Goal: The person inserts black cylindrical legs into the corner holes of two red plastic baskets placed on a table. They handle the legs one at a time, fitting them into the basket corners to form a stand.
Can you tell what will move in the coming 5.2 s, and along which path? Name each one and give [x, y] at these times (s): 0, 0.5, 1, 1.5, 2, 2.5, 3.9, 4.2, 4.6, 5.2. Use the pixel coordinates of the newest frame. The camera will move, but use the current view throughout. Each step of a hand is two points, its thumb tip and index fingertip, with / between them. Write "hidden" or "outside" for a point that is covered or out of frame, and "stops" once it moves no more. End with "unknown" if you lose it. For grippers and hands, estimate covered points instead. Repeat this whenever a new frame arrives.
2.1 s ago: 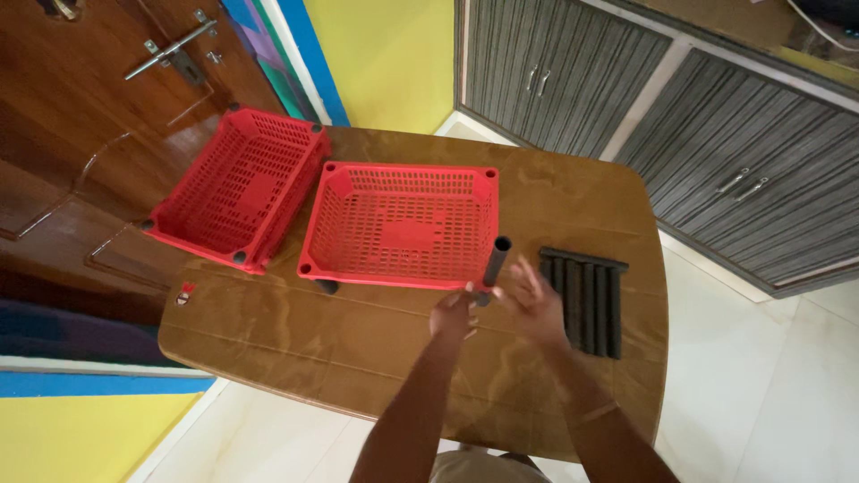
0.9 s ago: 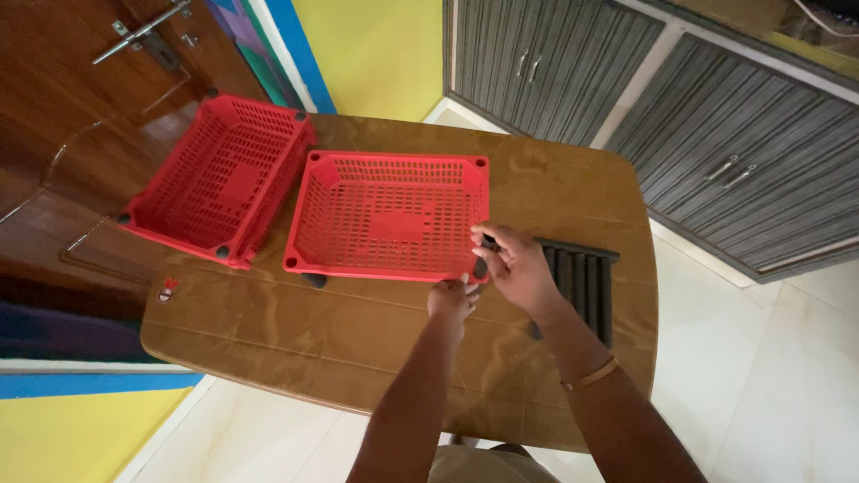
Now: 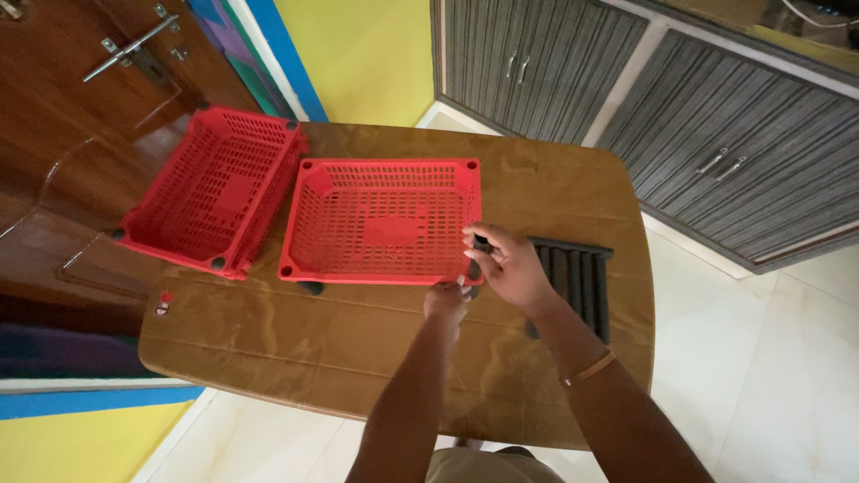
left hand: [454, 278]/[466, 274] [457, 279]/[463, 281] [456, 281]/[462, 278] [458, 282]/[464, 284] [458, 281]/[459, 286] [454, 302]/[443, 268] [456, 318]/[460, 273] [454, 309]/[459, 272] [461, 331]/[460, 271] [469, 337]/[461, 272]
right hand: [468, 251]/[466, 231] [470, 252]/[468, 231] [470, 252]/[467, 231] [471, 250]/[469, 229] [472, 251]/[470, 226] [492, 255]/[512, 210] [499, 276]/[477, 220] [494, 276]/[467, 228] [494, 279]/[476, 228] [505, 274]/[497, 236]

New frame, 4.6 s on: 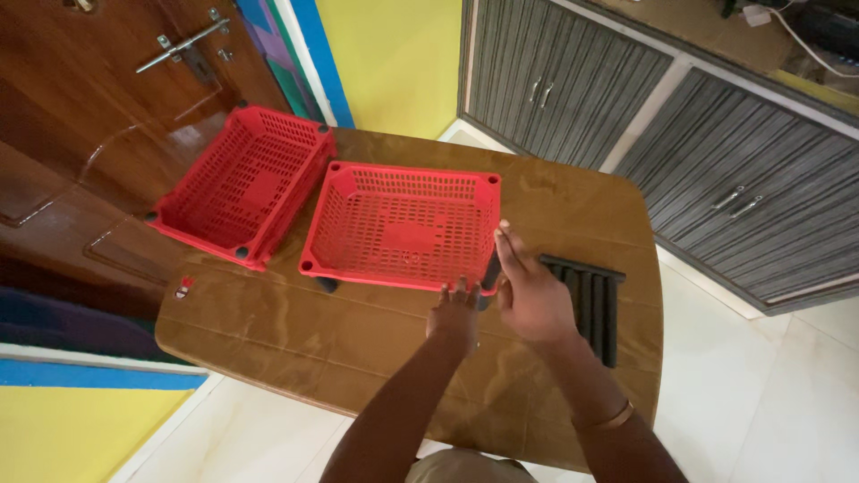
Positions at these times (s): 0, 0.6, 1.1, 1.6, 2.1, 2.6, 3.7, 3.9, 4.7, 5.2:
black cylindrical leg: hidden hidden [546, 311] [543, 315] [531, 321] [548, 312] [531, 310] [531, 310] [633, 325] [631, 331]
right hand: [511, 286]/[498, 236] [521, 284]/[516, 246] [543, 351]/[551, 355] [533, 358]/[546, 362] [524, 355]/[538, 366] [541, 351]/[554, 365] [523, 339]/[544, 344] [527, 337]/[546, 347] [624, 354]/[640, 368] [583, 280]/[594, 278]

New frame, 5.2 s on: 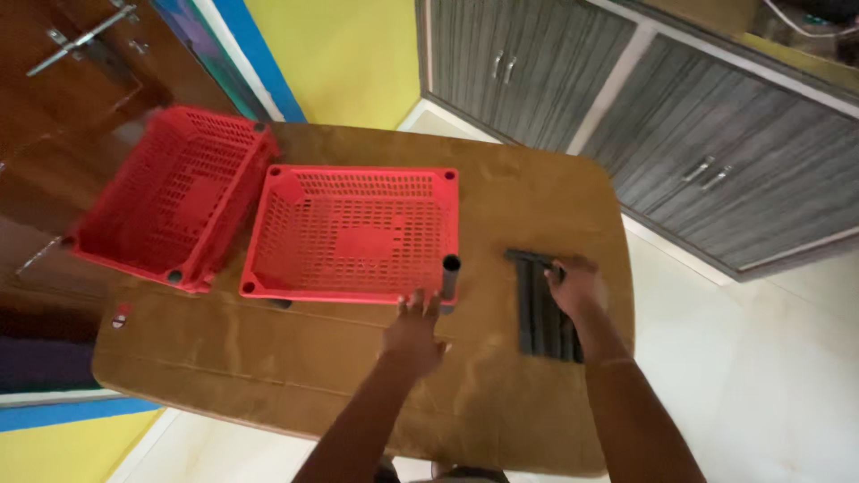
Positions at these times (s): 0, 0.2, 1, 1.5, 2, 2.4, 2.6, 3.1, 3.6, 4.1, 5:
red plastic basket: [356, 235] [356, 235] [356, 235] [356, 235] [356, 235] [356, 235] [356, 235] [374, 236] [389, 235] stops
black cylindrical leg: [546, 260] [548, 256] [598, 172] [594, 250] [464, 309] [328, 289] [289, 288] [343, 292] [360, 293] [323, 255] [258, 262]
left hand: [446, 347]/[433, 291] [449, 345]/[433, 289] [442, 351]/[432, 293] [444, 357]/[437, 294] [378, 312]/[376, 304] [322, 283]/[340, 283] [308, 291]/[318, 287] [269, 281]/[272, 258] [275, 274]/[282, 255] [298, 288]/[287, 261] [292, 292]/[283, 266]
right hand: [547, 269]/[558, 265] [514, 256]/[522, 248] [597, 161]/[607, 151] [677, 244]/[660, 236] [561, 286]/[564, 253] [353, 291]/[369, 253] [316, 300]/[331, 270] [363, 297]/[372, 283] [372, 298]/[382, 280] [345, 254]/[360, 233] [273, 276]/[280, 257]

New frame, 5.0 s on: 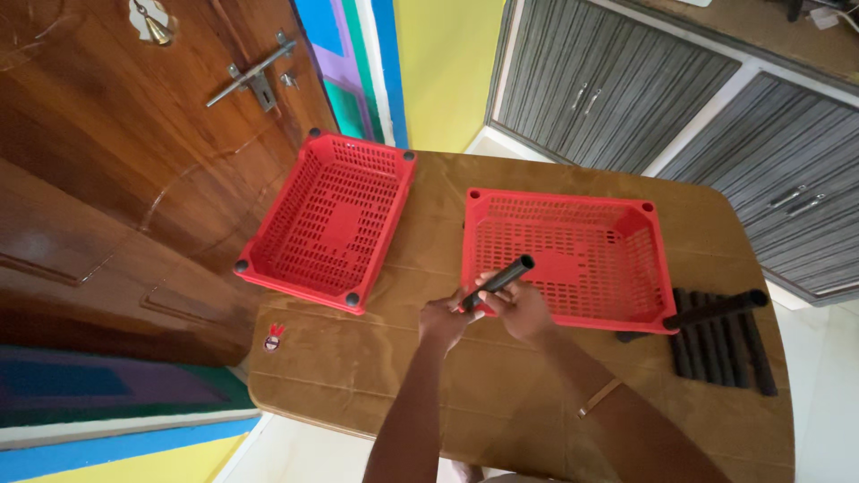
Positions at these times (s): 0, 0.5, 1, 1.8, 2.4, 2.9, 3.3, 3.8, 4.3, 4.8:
black cylindrical leg: [497, 283] [483, 287] [478, 286] [477, 288] stops
left hand: [485, 313]/[463, 288] [483, 308]/[469, 288] [485, 311]/[469, 306] [483, 310]/[470, 286] [479, 310]/[471, 294] [480, 314]/[470, 297] [482, 313]/[469, 296] [486, 308]/[463, 271] [486, 316]/[470, 281] [490, 319]/[472, 277]
right hand: [485, 297]/[485, 279] [477, 301]/[473, 286] [473, 300]/[470, 290] [474, 300]/[470, 289] [469, 305]/[469, 288] [468, 274]/[466, 260] [473, 284]/[468, 273] [467, 279]/[465, 270] [474, 300]/[470, 269] [480, 297]/[476, 274]

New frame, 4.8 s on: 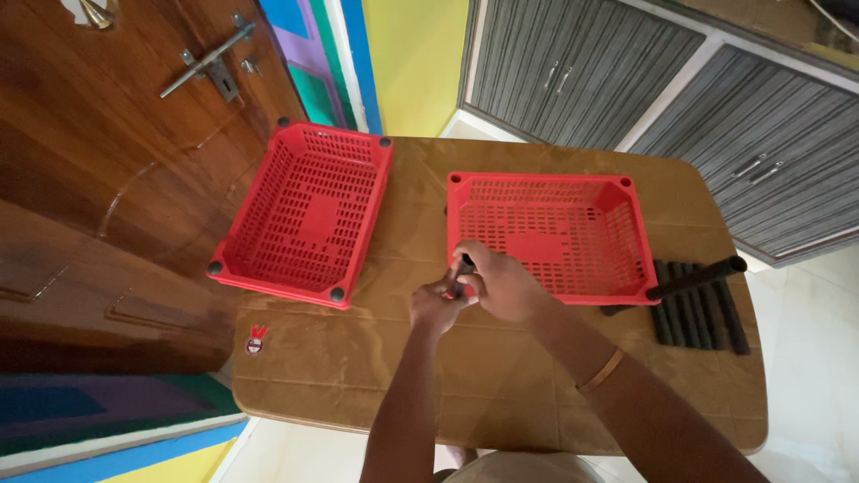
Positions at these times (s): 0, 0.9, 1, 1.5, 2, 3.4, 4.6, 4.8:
black cylindrical leg: [460, 274] [472, 270] [474, 271] [480, 272] [483, 273] [483, 275] [516, 264] [516, 264]
left hand: [477, 300]/[456, 259] [474, 297]/[463, 283] [474, 295]/[463, 273] [469, 293]/[460, 280] [466, 292]/[459, 281] [466, 294]/[460, 286] [470, 299]/[452, 276] [467, 303]/[438, 280]
right hand: [466, 277]/[461, 255] [468, 280]/[459, 252] [471, 279]/[459, 250] [469, 280]/[461, 253] [471, 278]/[462, 254] [469, 280]/[466, 270] [483, 296]/[477, 259] [529, 312]/[530, 290]

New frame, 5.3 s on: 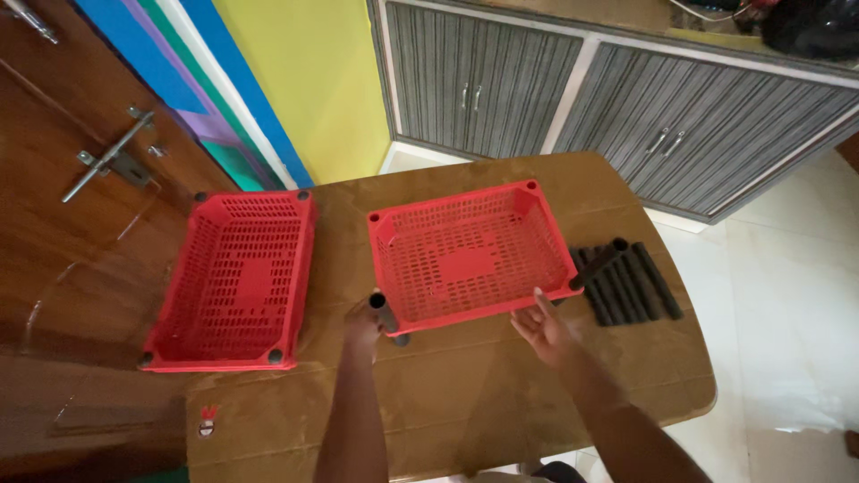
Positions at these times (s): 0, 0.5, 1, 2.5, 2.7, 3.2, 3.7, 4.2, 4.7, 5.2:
red plastic basket: [470, 256] [467, 238] [472, 183] [472, 239] [472, 245] [472, 245] [472, 245] [471, 247] [488, 235] [488, 235]
left hand: [377, 299]/[383, 295] [379, 285]/[385, 285] [365, 238]/[368, 256] [390, 296]/[391, 281] [390, 295]/[393, 278] [386, 294]/[387, 286] [388, 305]/[390, 296] [385, 303]/[388, 301] [379, 330]/[380, 327] [472, 342]/[459, 346]
right hand: [539, 289]/[535, 304] [532, 282]/[526, 278] [545, 240]/[539, 231] [541, 285]/[538, 279] [540, 286]/[536, 279] [536, 288]/[532, 287] [536, 287]/[532, 294] [537, 289]/[536, 298] [548, 320]/[537, 325] [574, 344]/[561, 338]

